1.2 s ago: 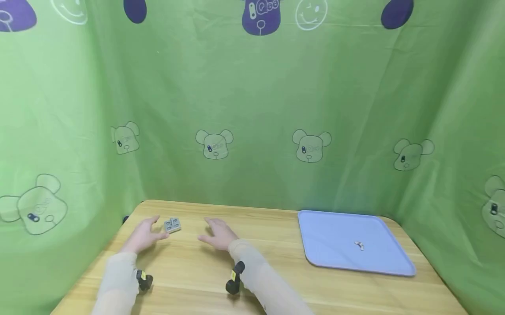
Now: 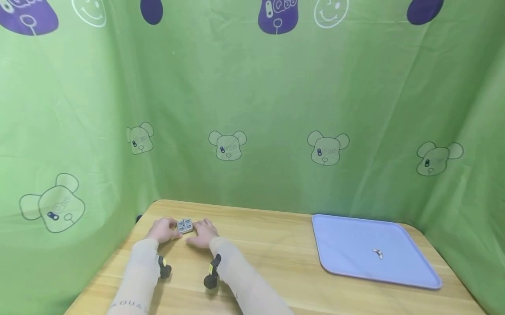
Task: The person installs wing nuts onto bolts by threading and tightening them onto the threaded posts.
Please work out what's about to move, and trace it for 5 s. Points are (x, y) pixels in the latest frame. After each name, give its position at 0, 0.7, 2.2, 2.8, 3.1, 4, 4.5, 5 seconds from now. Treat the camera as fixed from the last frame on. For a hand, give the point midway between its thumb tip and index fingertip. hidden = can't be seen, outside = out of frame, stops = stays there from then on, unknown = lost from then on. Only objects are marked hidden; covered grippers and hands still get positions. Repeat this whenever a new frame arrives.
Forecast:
square metal base with threaded post: (185, 227) (202, 233) (262, 248) (280, 258) stops
left hand: (194, 228) (210, 235) (270, 250) (287, 259) stops
right hand: (203, 230) (220, 231) (280, 250) (298, 260) (300, 260) (301, 256) (338, 231) (381, 226)

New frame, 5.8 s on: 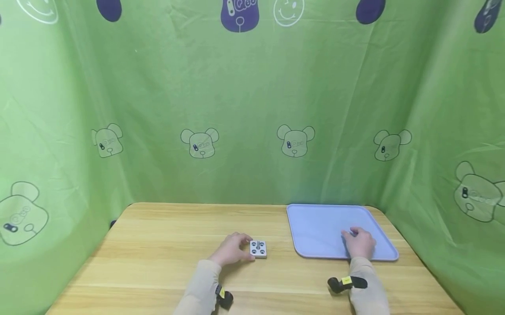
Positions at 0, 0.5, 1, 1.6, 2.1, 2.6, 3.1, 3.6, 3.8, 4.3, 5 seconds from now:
small metal wing nut: hidden (344, 234) (344, 231) (337, 217) (312, 214) (289, 218) (269, 228) (261, 234) stops
left hand: (266, 248) (266, 248) (266, 247) (266, 248) (266, 248) (266, 243) (269, 229) stops
right hand: (358, 229) (357, 233) (357, 230) (351, 217) (325, 214) (302, 218) (283, 228) (277, 233) stops

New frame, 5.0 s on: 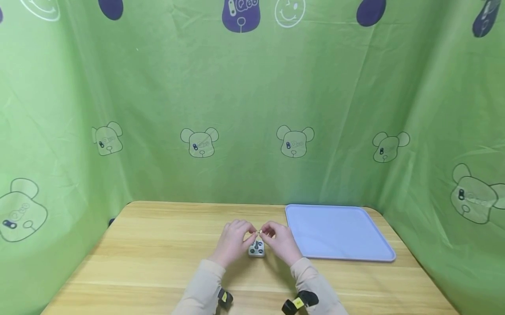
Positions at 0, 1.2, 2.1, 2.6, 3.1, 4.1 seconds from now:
small metal wing nut: (259, 232) (257, 227) (263, 224) (270, 219) (269, 220) (261, 230)
left hand: (268, 232) (266, 227) (265, 223) (265, 230) (266, 243) (264, 247)
right hand: (273, 232) (273, 229) (278, 223) (286, 219) (285, 220) (277, 229)

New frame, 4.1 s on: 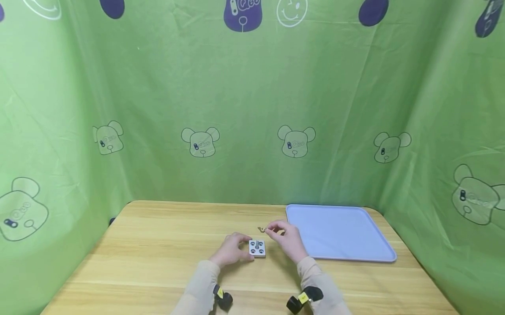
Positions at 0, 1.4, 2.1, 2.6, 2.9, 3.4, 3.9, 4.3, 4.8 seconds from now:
small metal wing nut: (262, 230) (257, 240) stops
right hand: (278, 229) (273, 237) stops

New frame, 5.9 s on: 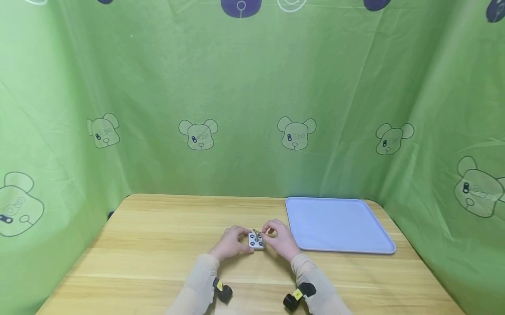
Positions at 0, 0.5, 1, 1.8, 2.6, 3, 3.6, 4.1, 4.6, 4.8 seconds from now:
right hand: (275, 233) (274, 233) (274, 230) (274, 229) (275, 231) (274, 230) (273, 220) (270, 223) stops

